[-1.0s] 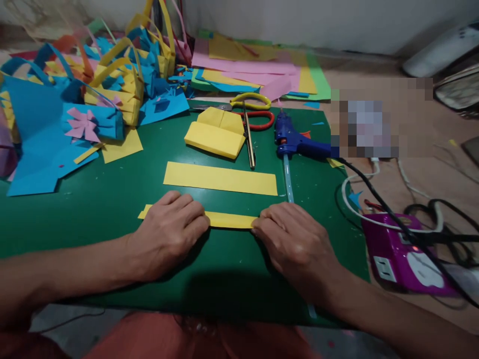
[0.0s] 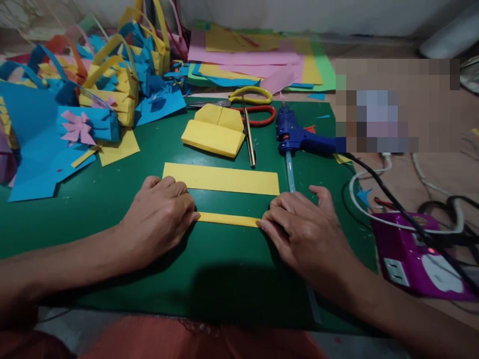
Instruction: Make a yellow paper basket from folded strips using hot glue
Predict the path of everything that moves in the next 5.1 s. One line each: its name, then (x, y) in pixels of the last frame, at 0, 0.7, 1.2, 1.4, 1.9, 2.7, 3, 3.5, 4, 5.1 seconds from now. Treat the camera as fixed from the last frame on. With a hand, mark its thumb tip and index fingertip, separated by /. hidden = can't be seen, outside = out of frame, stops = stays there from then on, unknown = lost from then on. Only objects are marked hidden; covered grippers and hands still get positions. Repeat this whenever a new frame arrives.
left hand: (196, 209)/(186, 216) (196, 208)/(185, 218) (196, 209)/(197, 212) (196, 214)/(214, 215) (195, 216)/(214, 216) (217, 221)/(220, 218) (214, 226)/(212, 230) (180, 219)/(174, 225) (170, 216)/(168, 223) (175, 209)/(168, 217)
right hand: (266, 214)/(268, 227) (266, 214)/(268, 225) (256, 226)/(228, 212) (249, 229)/(221, 213) (282, 235)/(261, 226) (244, 223)/(240, 218) (230, 224)/(230, 227) (230, 220)/(235, 230) (230, 216)/(237, 228) (231, 212)/(236, 223)

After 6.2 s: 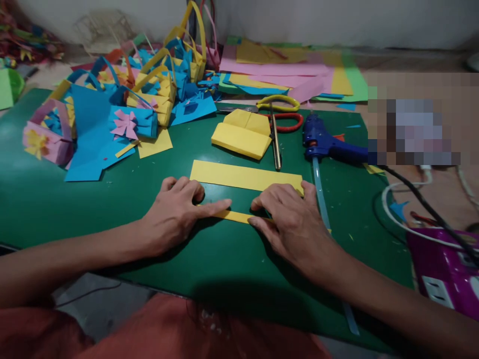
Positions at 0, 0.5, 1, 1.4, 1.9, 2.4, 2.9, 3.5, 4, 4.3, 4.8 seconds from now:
yellow paper strip: (247, 218) (247, 216) (251, 216) (249, 215) (243, 212) (240, 213) (235, 212) (241, 205) (242, 205) (242, 203) (203, 164)
yellow paper strip: (246, 178) (246, 178) (246, 178) (246, 178) (246, 178) (246, 178) (246, 178) (246, 178) (244, 175) (245, 168) (244, 214)
left hand: (200, 205)/(226, 201) (210, 216)/(239, 215) (169, 208)/(192, 205) (232, 258)/(233, 217) (228, 244)/(229, 210) (230, 254)/(232, 217) (191, 235)/(194, 216) (210, 231)/(214, 217) (217, 209)/(220, 205) (214, 202)/(215, 201) (198, 177)/(202, 161)
right hand: (254, 214)/(256, 214) (253, 216)/(257, 215) (253, 215)/(257, 214) (276, 218)/(261, 209) (268, 234)/(251, 214) (285, 228)/(269, 216) (310, 222)/(300, 218) (302, 223)/(294, 225) (281, 186)/(281, 189) (290, 178)/(286, 182) (286, 230)/(281, 231)

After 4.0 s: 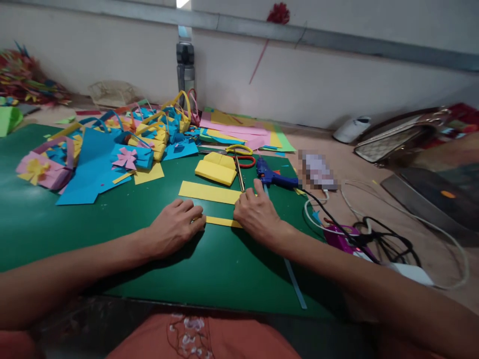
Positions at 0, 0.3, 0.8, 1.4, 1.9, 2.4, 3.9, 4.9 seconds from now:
yellow paper strip: (219, 221) (219, 220) (189, 187) stops
yellow paper strip: (219, 194) (219, 188) (220, 219) (220, 225) (222, 224) (224, 222) (221, 216) (223, 216)
left hand: (200, 222)/(202, 220) (197, 217)/(197, 217) (188, 194)/(191, 183) (206, 227)/(206, 228) (202, 232)/(206, 234) (198, 222)/(201, 228) (201, 213)/(192, 223) (202, 212)/(193, 220)
right hand: (245, 203)/(245, 206) (248, 196)/(247, 199) (249, 232)/(247, 235) (238, 233)/(241, 235) (245, 231)/(241, 239) (249, 229)/(250, 240) (248, 224)/(250, 234) (248, 223)/(251, 234)

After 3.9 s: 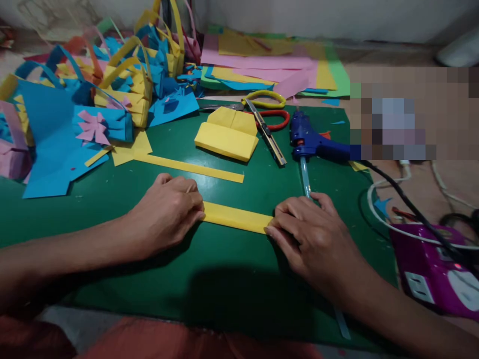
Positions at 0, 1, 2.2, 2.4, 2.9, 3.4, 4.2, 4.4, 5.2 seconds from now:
left hand: (203, 207)/(194, 218) (206, 205)/(195, 213) (197, 205)/(202, 211) (195, 212)/(219, 216) (182, 210)/(204, 214) (182, 218)/(194, 215) (199, 217)/(200, 216) (202, 214)/(203, 212) (227, 217)/(218, 224)
right hand: (272, 221)/(275, 232) (273, 220)/(276, 233) (261, 231)/(233, 215) (255, 233)/(224, 216) (289, 243)/(264, 225) (300, 251)/(276, 235) (274, 226)/(268, 220) (273, 225)/(268, 222) (245, 226)/(245, 223)

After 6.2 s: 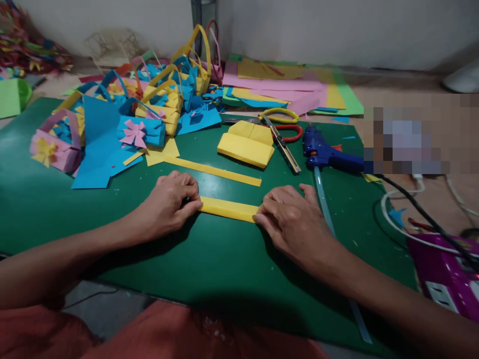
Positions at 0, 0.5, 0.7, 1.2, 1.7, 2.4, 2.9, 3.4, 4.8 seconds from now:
yellow paper strip: (247, 212) (247, 212) (247, 211) (248, 211) (249, 214) (248, 213) (250, 212) (256, 216) (267, 226)
left hand: (200, 199)/(193, 209) (199, 200)/(194, 209) (199, 202)/(194, 209) (199, 202)/(194, 209) (201, 203)/(225, 197) (205, 214)/(232, 213) (166, 205)/(188, 202) (238, 249)/(236, 220) (243, 224)/(242, 220)
right hand: (258, 210)/(264, 220) (260, 209)/(265, 219) (259, 210)/(265, 220) (259, 210)/(265, 220) (259, 212)/(260, 215) (258, 213)/(260, 214) (258, 213)/(260, 216) (289, 220)/(272, 217) (321, 237)/(313, 238)

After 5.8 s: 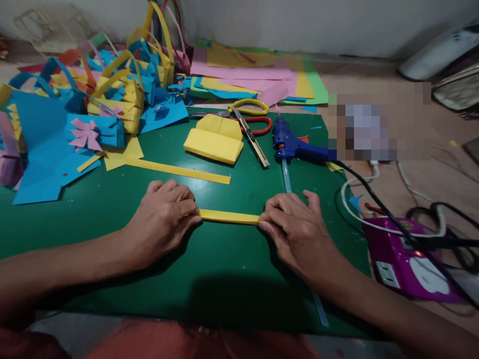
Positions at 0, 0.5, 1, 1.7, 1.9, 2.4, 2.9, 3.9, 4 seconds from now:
left hand: (200, 211)/(192, 219) (197, 206)/(188, 212) (196, 203)/(186, 211) (196, 204)/(186, 212) (196, 204)/(186, 212) (192, 210)/(210, 209) (192, 212)/(210, 209) (213, 220)/(207, 228) (214, 220)/(208, 227)
right hand: (264, 217)/(263, 227) (264, 212)/(264, 223) (264, 211)/(265, 221) (265, 212)/(265, 222) (264, 212)/(265, 221) (245, 223)/(220, 208) (269, 229)/(250, 215) (240, 226)/(238, 224) (234, 227)/(234, 226)

